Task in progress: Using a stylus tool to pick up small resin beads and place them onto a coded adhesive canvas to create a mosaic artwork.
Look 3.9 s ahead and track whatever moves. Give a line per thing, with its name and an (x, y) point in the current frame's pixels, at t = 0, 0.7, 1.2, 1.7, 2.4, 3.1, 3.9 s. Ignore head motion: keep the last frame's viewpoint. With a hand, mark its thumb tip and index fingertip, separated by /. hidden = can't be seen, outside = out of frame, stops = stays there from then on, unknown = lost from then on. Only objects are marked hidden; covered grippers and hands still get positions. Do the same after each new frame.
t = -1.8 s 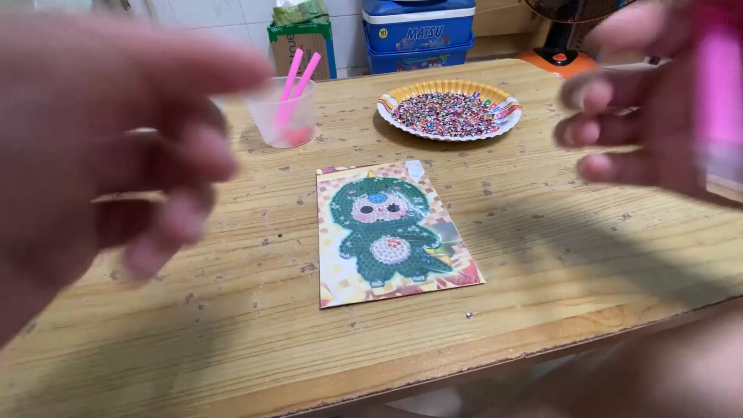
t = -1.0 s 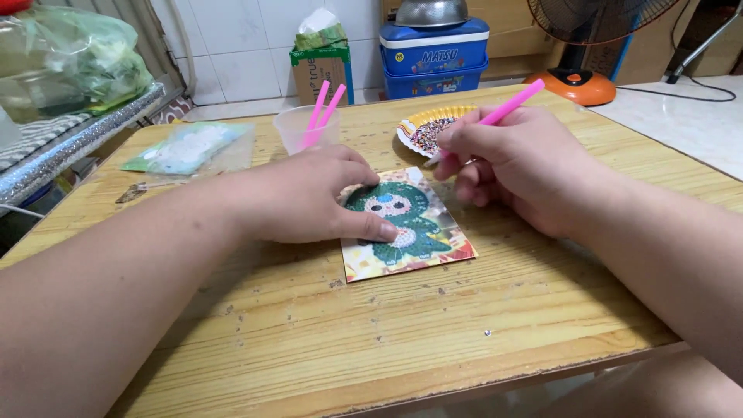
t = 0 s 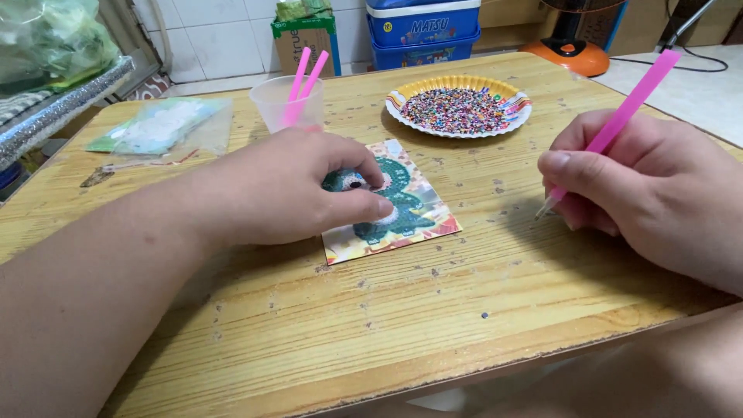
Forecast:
pink stylus pen: (609, 134) (622, 117) (572, 121) (556, 125) (521, 133) (517, 131) (533, 120)
left hand: (394, 208)/(382, 189) (366, 193)/(351, 216) (363, 260)/(359, 220) (374, 230)/(344, 241) (360, 195)/(354, 210) (349, 165)/(336, 175) (321, 169)/(360, 172)
right hand: (545, 153)/(557, 196) (558, 133)/(571, 179) (537, 117)/(543, 165) (518, 119)/(513, 167) (477, 133)/(483, 168) (463, 146)/(469, 164) (476, 138)/(468, 154)

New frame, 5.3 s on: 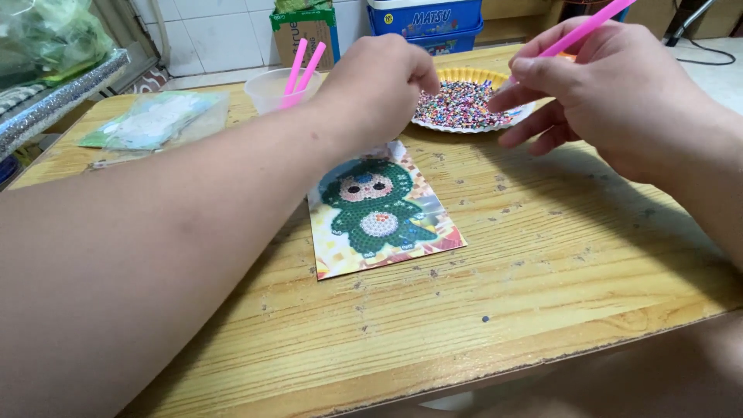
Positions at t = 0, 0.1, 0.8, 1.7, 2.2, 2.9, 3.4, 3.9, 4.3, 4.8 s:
pink stylus pen: (563, 44) (567, 47) (560, 44) (633, 17) (583, 46) (567, 58) (599, 56) (639, 46) (597, 52) (505, 73)
green dinosaur diamond painting card: (380, 209) (380, 209) (380, 209) (380, 209) (380, 209) (374, 214) (373, 212) (359, 220) stops
paper plate of colorful beads: (462, 102) (463, 100) (474, 118) (492, 111) (488, 125) (467, 130) stops
left hand: (410, 75)/(438, 93) (391, 88)/(432, 103) (440, 165)/(442, 148) (441, 103)/(446, 121) (440, 152)/(438, 151) (357, 211)/(358, 203) (354, 195)/(345, 202) (347, 182)/(341, 196) (356, 190)/(344, 201) (357, 185)/(345, 195)
right hand: (515, 57)/(515, 68) (513, 66)/(515, 76) (521, 64)/(527, 83) outside/(626, 17) (565, 46)/(556, 61) (569, 43)/(550, 68) (576, 61)/(566, 72) (603, 55)/(591, 65) (588, 35)/(577, 64) (482, 80)/(481, 103)

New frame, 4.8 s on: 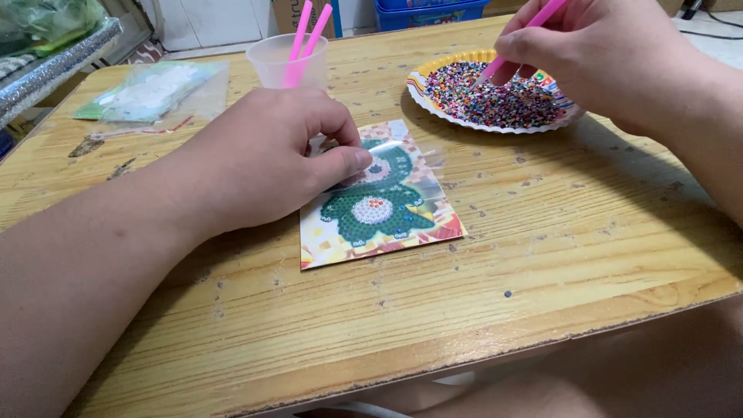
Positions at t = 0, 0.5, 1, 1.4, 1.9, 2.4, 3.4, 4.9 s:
pink stylus pen: (528, 31) (522, 33) (522, 35) (449, 111) (436, 120) (437, 119) (448, 106) (467, 101)
left hand: (367, 156)/(353, 168) (366, 157)/(353, 169) (361, 152)/(350, 166) (357, 154)/(349, 166) (360, 154)/(349, 166) (359, 157)/(348, 165) (357, 155)/(348, 161) (342, 154)/(360, 165)
right hand: (503, 41)/(500, 66) (492, 52)/(490, 74) (525, 17)/(498, 71) (412, 118)/(417, 154) (398, 135)/(407, 163) (397, 138)/(406, 166) (409, 117)/(417, 143) (422, 122)/(426, 135)

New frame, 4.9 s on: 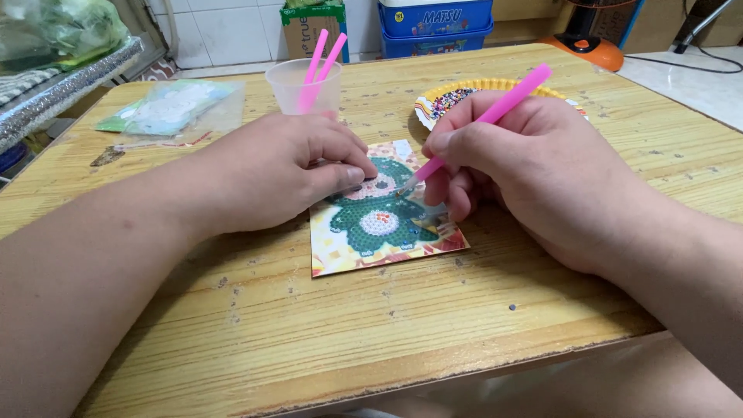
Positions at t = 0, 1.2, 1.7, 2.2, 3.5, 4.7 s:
pink stylus pen: (476, 128) (606, 100) (628, 74) (577, 77) (498, 62) (517, 71)
green dinosaur diamond painting card: (381, 207) (396, 200) stops
left hand: (356, 172)/(372, 183) (372, 213)/(395, 192) (366, 186)/(393, 187) stops
right hand: (434, 145)/(437, 157) (579, 114)/(554, 117) (615, 63)/(592, 94) (540, 80)/(543, 89) (494, 85)/(482, 117) (500, 91)/(491, 127)

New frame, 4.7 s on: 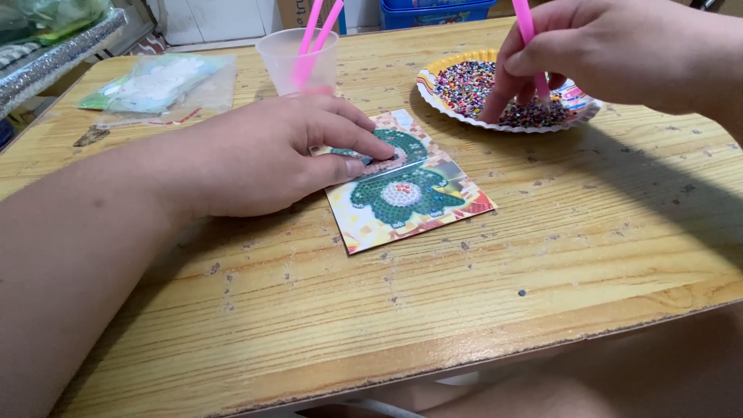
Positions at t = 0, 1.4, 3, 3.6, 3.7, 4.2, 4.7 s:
pink stylus pen: (529, 35) (608, 27) hidden (629, 34) (641, 34) (649, 36) (593, 55)
right hand: (510, 58)/(500, 99) (665, 48)/(633, 81) outside (633, 10)/(610, 61) (647, 17)/(627, 42) (663, 21)/(646, 32) (597, 29)/(582, 52)

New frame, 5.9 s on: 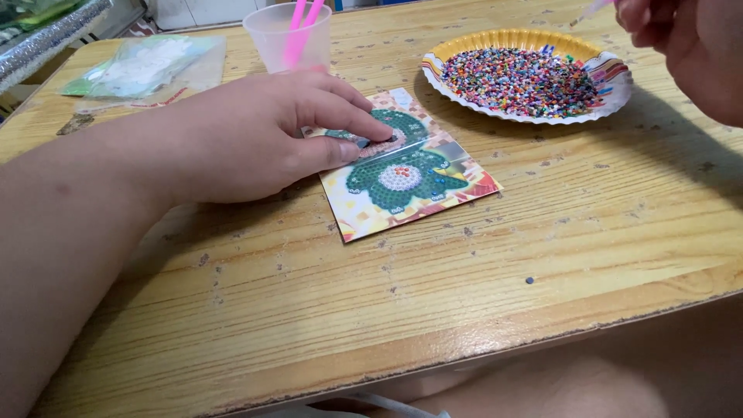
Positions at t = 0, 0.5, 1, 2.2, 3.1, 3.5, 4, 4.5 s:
pink stylus pen: (597, 6) (490, 58) (469, 67) (524, 30) (548, 12) (539, 16) (552, 10) (555, 16)
right hand: outside/(632, 15) (478, 24)/(469, 79) (419, 82)/(428, 139) (517, 4)/(517, 51) (526, 16)/(516, 68) (516, 25)/(510, 71) (532, 4)/(526, 62) outside/(536, 41)

